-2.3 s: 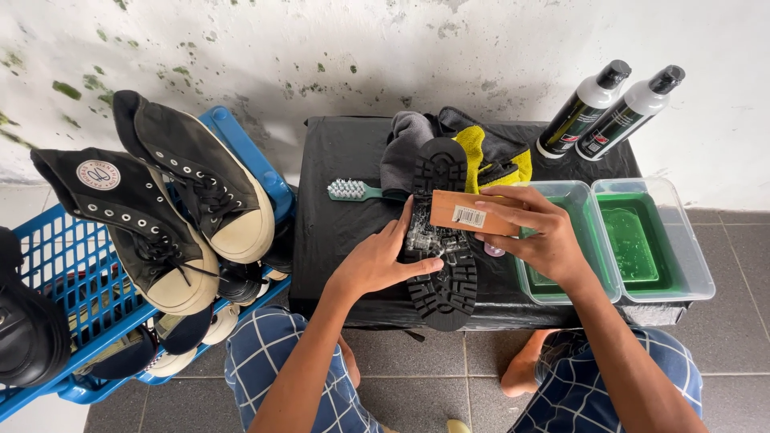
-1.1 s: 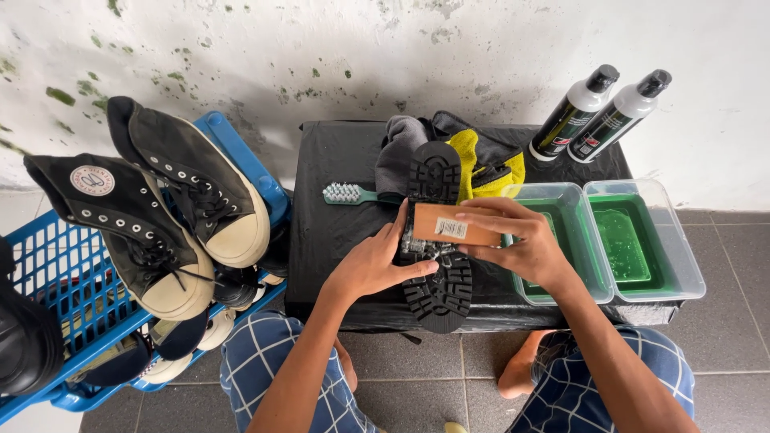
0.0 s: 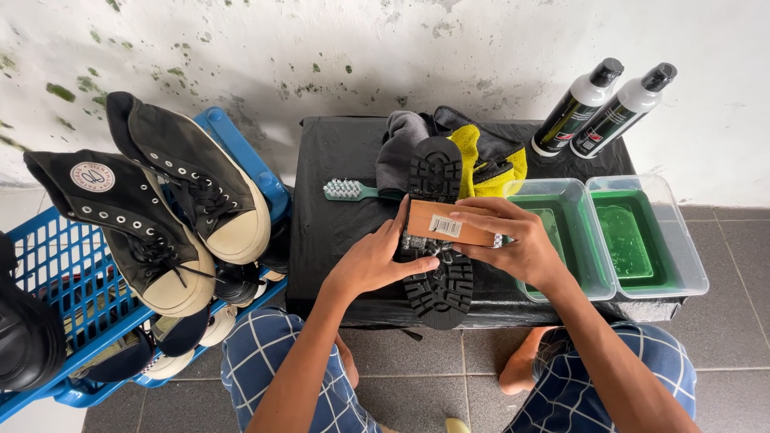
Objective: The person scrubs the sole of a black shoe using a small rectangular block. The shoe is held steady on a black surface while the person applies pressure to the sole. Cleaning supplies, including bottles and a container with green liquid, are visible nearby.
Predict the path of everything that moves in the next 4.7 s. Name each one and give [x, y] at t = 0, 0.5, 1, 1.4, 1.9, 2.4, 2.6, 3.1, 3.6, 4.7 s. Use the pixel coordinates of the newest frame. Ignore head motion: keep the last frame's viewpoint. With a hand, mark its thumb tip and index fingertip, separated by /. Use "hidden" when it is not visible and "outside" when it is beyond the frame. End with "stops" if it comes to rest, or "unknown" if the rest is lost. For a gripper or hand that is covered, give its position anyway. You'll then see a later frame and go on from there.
wooden scrub brush with barcode sticker: [452, 224] [450, 223] [453, 214] [470, 208] [480, 219] [481, 222] [487, 214] [477, 221] [466, 229] [441, 234]
right hand: [458, 245]/[453, 216] [457, 247]/[449, 216] [458, 235]/[451, 208] [480, 222]/[471, 203] [488, 247]/[480, 213] [490, 249]/[480, 212] [496, 242]/[488, 204] [486, 248]/[476, 213] [475, 253]/[466, 221] [449, 254]/[440, 229]

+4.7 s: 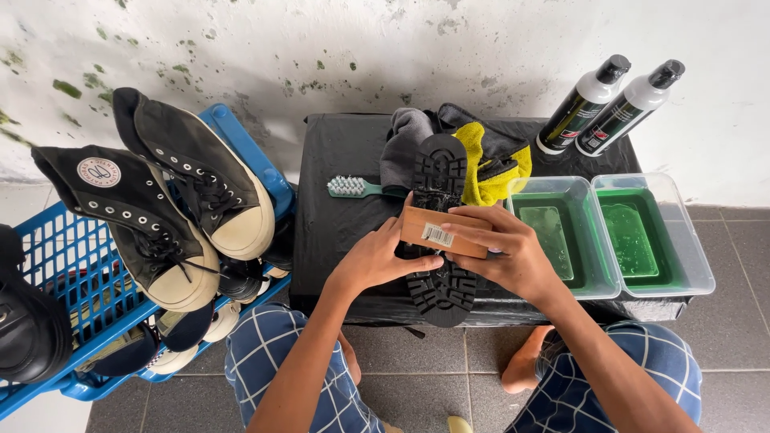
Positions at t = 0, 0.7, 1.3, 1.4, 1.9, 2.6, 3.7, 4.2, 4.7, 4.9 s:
wooden scrub brush with barcode sticker: [445, 232] [452, 235] [458, 225] [458, 225] [459, 226] [485, 226] [475, 224] [466, 221] [472, 213] [463, 230]
right hand: [453, 253]/[444, 227] [461, 256]/[453, 233] [467, 247]/[460, 220] [466, 247]/[460, 221] [467, 252]/[460, 221] [496, 252]/[486, 219] [483, 250]/[475, 218] [472, 250]/[465, 217] [478, 239]/[475, 206] [471, 257]/[463, 224]

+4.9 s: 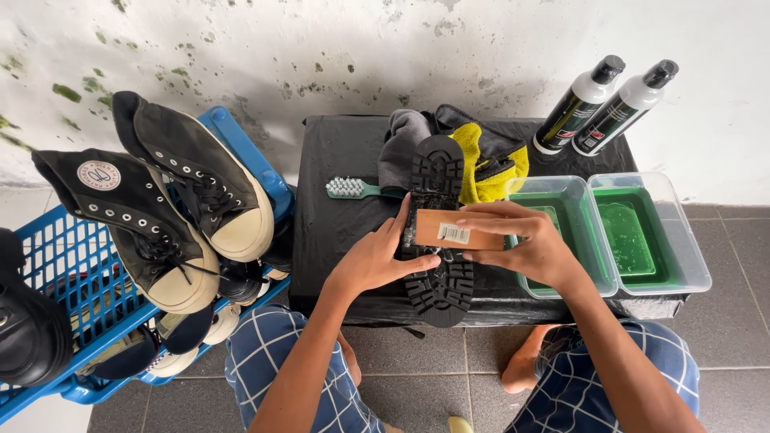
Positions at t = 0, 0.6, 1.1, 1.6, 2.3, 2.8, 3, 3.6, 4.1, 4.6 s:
wooden scrub brush with barcode sticker: [460, 230] [467, 217] [465, 227] [450, 226] [463, 210] [480, 222] [483, 220] [476, 223] [470, 224] [474, 216]
right hand: [468, 256]/[459, 224] [474, 241]/[469, 209] [475, 253]/[467, 218] [456, 249]/[448, 220] [476, 217]/[464, 215] [490, 248]/[484, 217] [491, 249]/[487, 215] [480, 248]/[477, 215] [475, 251]/[469, 218] [478, 243]/[475, 209]

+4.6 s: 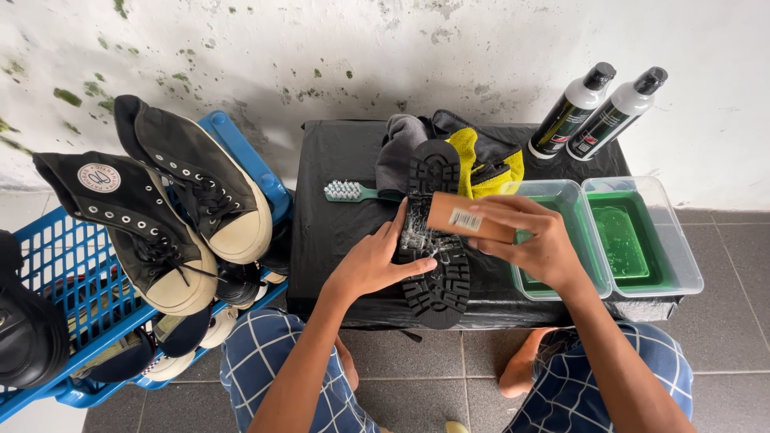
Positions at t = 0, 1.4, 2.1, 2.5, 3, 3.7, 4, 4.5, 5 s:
wooden scrub brush with barcode sticker: [472, 218] [466, 232] [472, 236] [459, 233] [453, 224] [445, 229] [442, 229] [442, 212] [455, 215]
right hand: [475, 244]/[472, 211] [472, 259]/[464, 225] [479, 259]/[472, 228] [465, 258]/[457, 228] [457, 245]/[454, 216] [452, 250]/[442, 222] [451, 251]/[439, 222] [448, 235]/[439, 206] [463, 236]/[453, 210]

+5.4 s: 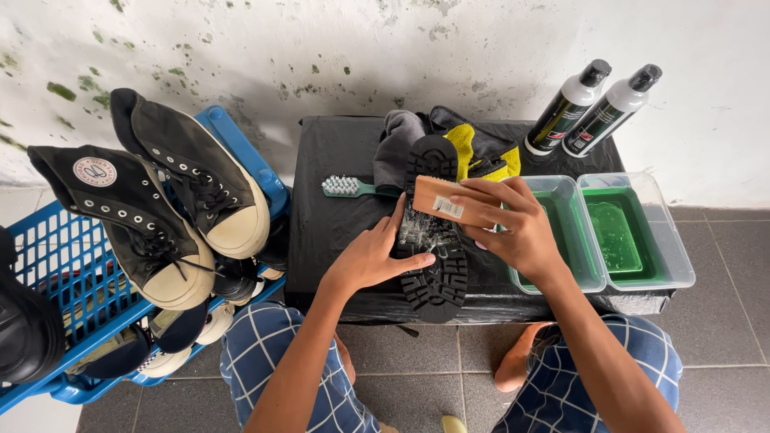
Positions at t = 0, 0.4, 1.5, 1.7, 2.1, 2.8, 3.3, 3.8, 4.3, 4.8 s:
wooden scrub brush with barcode sticker: [456, 202] [447, 201] [476, 216] [477, 220] [468, 221] [461, 212] [453, 202] [466, 204] [475, 221] [475, 211]
right hand: [463, 218]/[455, 203] [459, 210]/[447, 205] [483, 241]/[477, 210] [484, 243]/[478, 211] [472, 248]/[466, 212] [476, 224]/[456, 213] [472, 209]/[451, 210] [477, 215]/[464, 209] [483, 247]/[472, 217] [483, 240]/[475, 205]

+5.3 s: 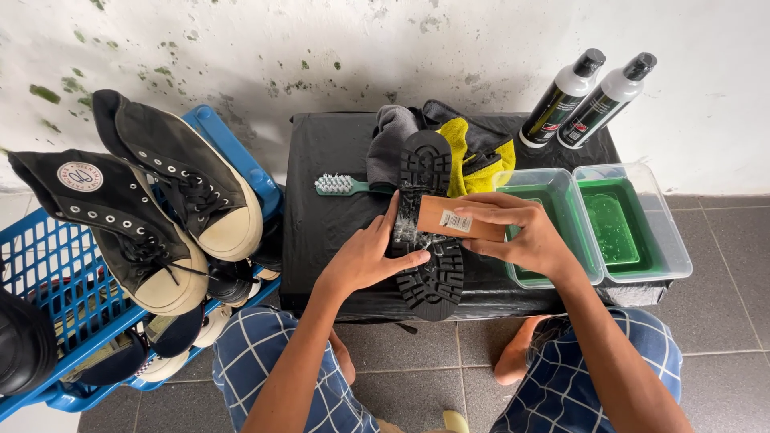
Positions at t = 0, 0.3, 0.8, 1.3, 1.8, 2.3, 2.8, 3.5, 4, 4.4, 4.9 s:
wooden scrub brush with barcode sticker: [462, 219] [450, 229] [456, 221] [461, 211] [457, 213] [454, 222] [450, 225] [449, 213] [435, 219] [435, 206] [463, 211]
right hand: [466, 247]/[458, 213] [456, 255]/[448, 221] [464, 248]/[452, 217] [466, 238]/[459, 204] [465, 242]/[455, 209] [460, 252]/[451, 218] [463, 252]/[449, 220] [455, 235]/[446, 209] [446, 243]/[437, 222] [455, 216]/[437, 212] [471, 242]/[463, 208]

